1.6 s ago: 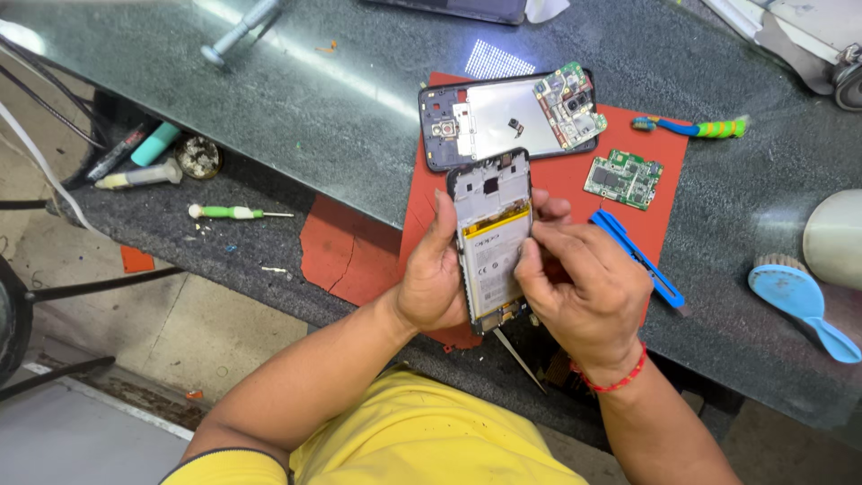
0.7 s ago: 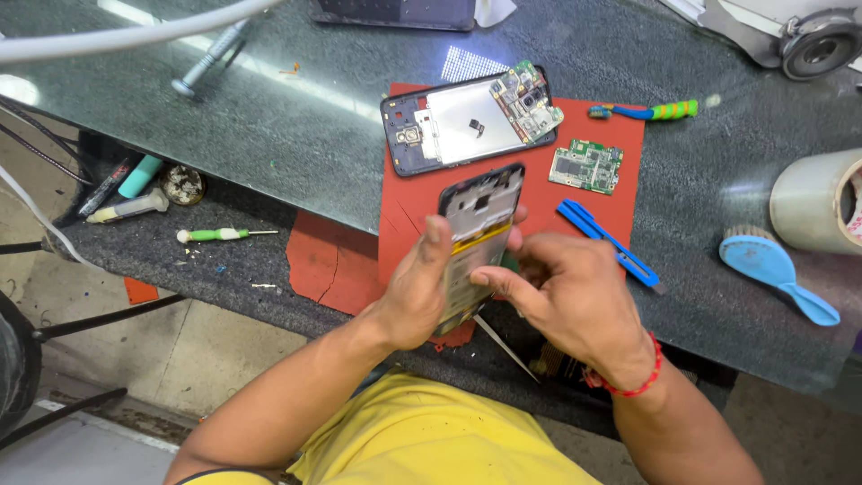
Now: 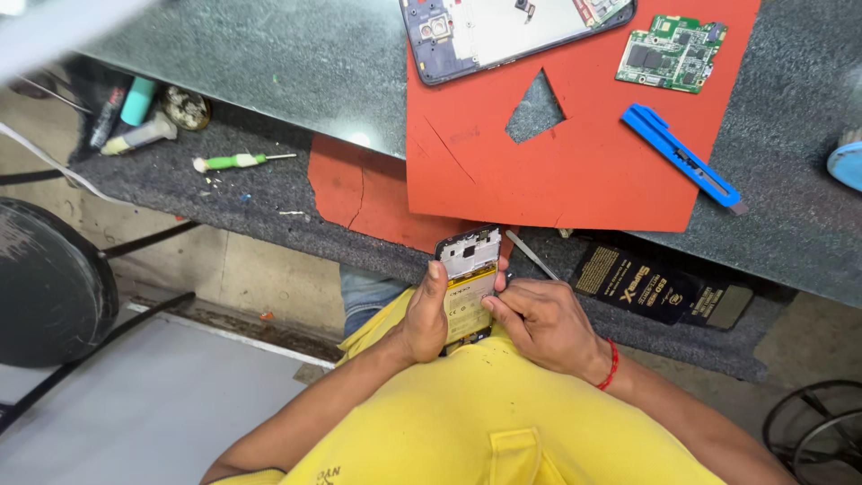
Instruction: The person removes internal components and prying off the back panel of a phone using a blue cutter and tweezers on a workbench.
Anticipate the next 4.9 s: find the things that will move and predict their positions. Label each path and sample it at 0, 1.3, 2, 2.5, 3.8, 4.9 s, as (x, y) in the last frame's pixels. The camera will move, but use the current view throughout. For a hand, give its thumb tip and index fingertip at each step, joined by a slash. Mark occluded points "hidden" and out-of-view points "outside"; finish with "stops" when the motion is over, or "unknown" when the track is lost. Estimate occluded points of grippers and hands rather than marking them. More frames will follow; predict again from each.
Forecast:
phone display frame: (469, 286) (451, 264) (458, 285) (467, 291) (485, 270) (475, 293)
silver phone battery with yellow edge: (469, 303) (549, 306) (563, 283) stops
left hand: (426, 260)/(500, 260) (363, 230)/(481, 224) (391, 215)/(507, 252) (404, 220)/(502, 248) (421, 210)/(533, 232) (478, 239)/(490, 214)
right hand: (489, 298)/(504, 305) (574, 319)/(593, 343) (559, 312)/(584, 307) (493, 305)/(507, 306) (470, 343)/(445, 307) (482, 320)/(485, 305)

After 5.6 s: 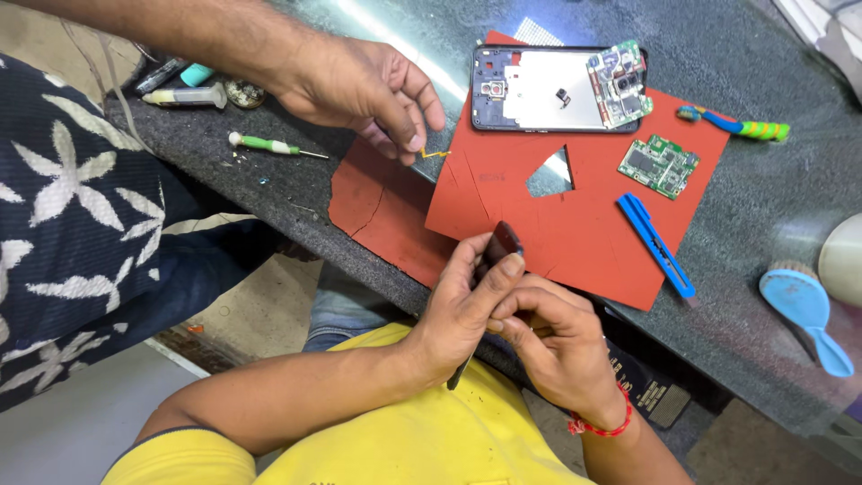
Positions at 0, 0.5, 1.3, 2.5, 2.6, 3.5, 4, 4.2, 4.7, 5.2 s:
phone display frame: (488, 290) (427, 272) (405, 262) (504, 330) (496, 319) (612, 257) (608, 254) (605, 252) stops
blue cutter knife: (656, 245) (656, 245) (656, 245) (656, 245) (656, 245) (774, 286) (733, 351) (699, 338) (690, 326) (675, 310)
left hand: (509, 262)/(513, 239) (409, 207)/(455, 209) (381, 189)/(446, 197) (483, 340)/(490, 334) (474, 330)/(481, 327) (561, 259)/(571, 258) (585, 257)/(584, 248) (585, 252)/(581, 248) (571, 252)/(572, 250) (565, 257)/(568, 255)
right hand: (500, 319)/(500, 315) (463, 253)/(469, 231) (455, 110)/(459, 97) (613, 335)/(623, 316) (613, 348)/(624, 335) (741, 297)/(764, 295) (680, 304)/(685, 286) (640, 281)/(654, 270) (632, 267)/(640, 264) (640, 272)/(643, 264)

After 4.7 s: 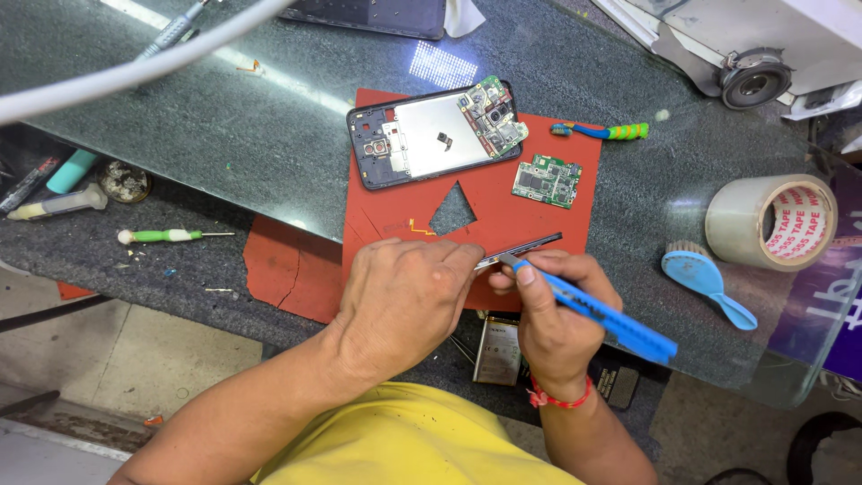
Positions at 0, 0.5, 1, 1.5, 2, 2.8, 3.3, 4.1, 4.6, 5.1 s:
phone display frame: (490, 260) (491, 262) (489, 264) (489, 263) (491, 260) (492, 261) (488, 263) (460, 306) (454, 311) (462, 307)
blue cutter knife: (593, 309) (579, 296) (516, 358) (526, 363) (508, 356) (505, 352) (558, 369) (623, 352) (510, 411) (544, 400)
left hand: (464, 268)/(465, 266) (460, 274)/(462, 272) (464, 279)/(463, 267) (462, 276)/(460, 269) (461, 274)/(460, 269) (465, 272)/(465, 269) (467, 271)/(468, 263) (437, 286)/(480, 248) (431, 275)/(474, 238) (450, 318)/(471, 241)
right hand: (526, 267)/(533, 262) (536, 269)/(538, 261) (481, 289)/(494, 295) (486, 291)/(501, 290) (483, 285)/(489, 290) (489, 275)/(489, 289) (503, 297)/(534, 306) (557, 297)/(578, 293) (457, 353)/(469, 352) (487, 350)/(499, 343)

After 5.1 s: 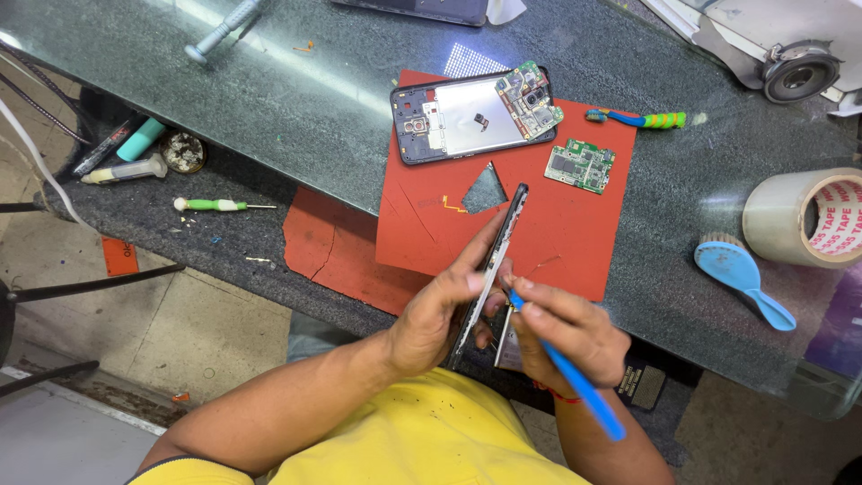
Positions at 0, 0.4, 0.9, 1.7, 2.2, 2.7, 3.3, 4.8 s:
phone display frame: (489, 275) (496, 272) (504, 266) (520, 261) (518, 253) (512, 250) (510, 248) (513, 258)
blue cutter knife: (567, 365) (571, 360) (567, 349) (573, 351) (565, 344) (552, 343) (630, 283) (627, 267)
left hand: (478, 280)/(500, 216) (498, 315)/(501, 206) (499, 309)/(507, 201) (512, 309)/(524, 204) (513, 297)/(519, 196) (507, 295)/(513, 196) (503, 301)/(511, 196) (501, 303)/(522, 203)
right hand: (512, 316)/(524, 307) (513, 308)/(538, 302) (511, 302)/(536, 297) (517, 300)/(547, 297) (529, 299)/(536, 292) (525, 294)/(523, 265) (568, 270)/(585, 253) (556, 254)/(574, 251)

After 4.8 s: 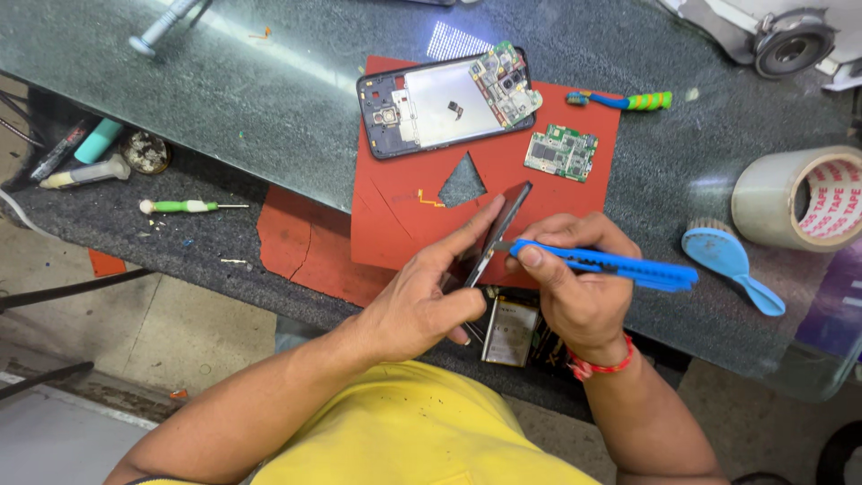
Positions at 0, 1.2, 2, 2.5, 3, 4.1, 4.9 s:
phone display frame: (485, 256) (487, 248) (485, 244) (484, 249) (487, 246) (467, 244) (552, 218)
blue cutter knife: (603, 264) (604, 245) (604, 277) (607, 259) (606, 264) (600, 307) (618, 311)
left hand: (472, 304)/(496, 196) (476, 299)/(495, 195) (475, 298)/(492, 193) (474, 299)/(494, 193) (478, 295)/(496, 189) (460, 268)/(494, 196) (537, 223)/(551, 203)
right hand: (530, 251)/(549, 247) (541, 239)/(553, 235) (531, 253)/(552, 246) (531, 246)/(550, 245) (535, 249)/(553, 241) (526, 265)/(552, 257) (563, 249)/(586, 251)

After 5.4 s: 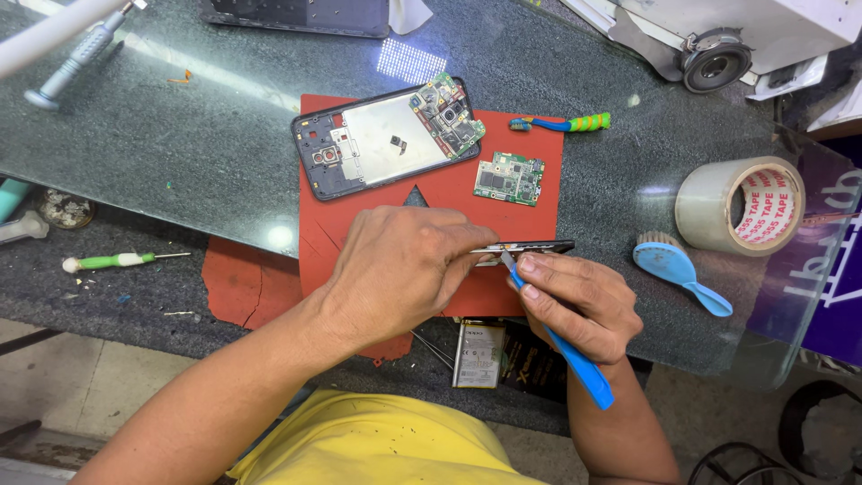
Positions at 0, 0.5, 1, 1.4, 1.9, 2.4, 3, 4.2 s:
phone display frame: (496, 252) (485, 254) (470, 286) (472, 286) (472, 287) (469, 289) (482, 283) (493, 266)
blue cutter knife: (560, 337) (572, 336) (607, 277) (594, 276) (593, 271) (576, 307) (651, 301) (602, 331)
left hand: (477, 256)/(489, 241) (481, 253)/(487, 242) (466, 274)/(474, 255) (465, 269)/(473, 255) (465, 267)/(475, 252) (462, 269)/(469, 257) (474, 273)/(471, 254) (482, 285)/(473, 264)
right hand: (509, 280)/(522, 287) (520, 280)/(526, 277) (532, 265)/(540, 257) (530, 270)/(534, 262) (528, 271)/(532, 261) (514, 282)/(518, 274) (573, 264)/(593, 259) (531, 272)/(547, 277)

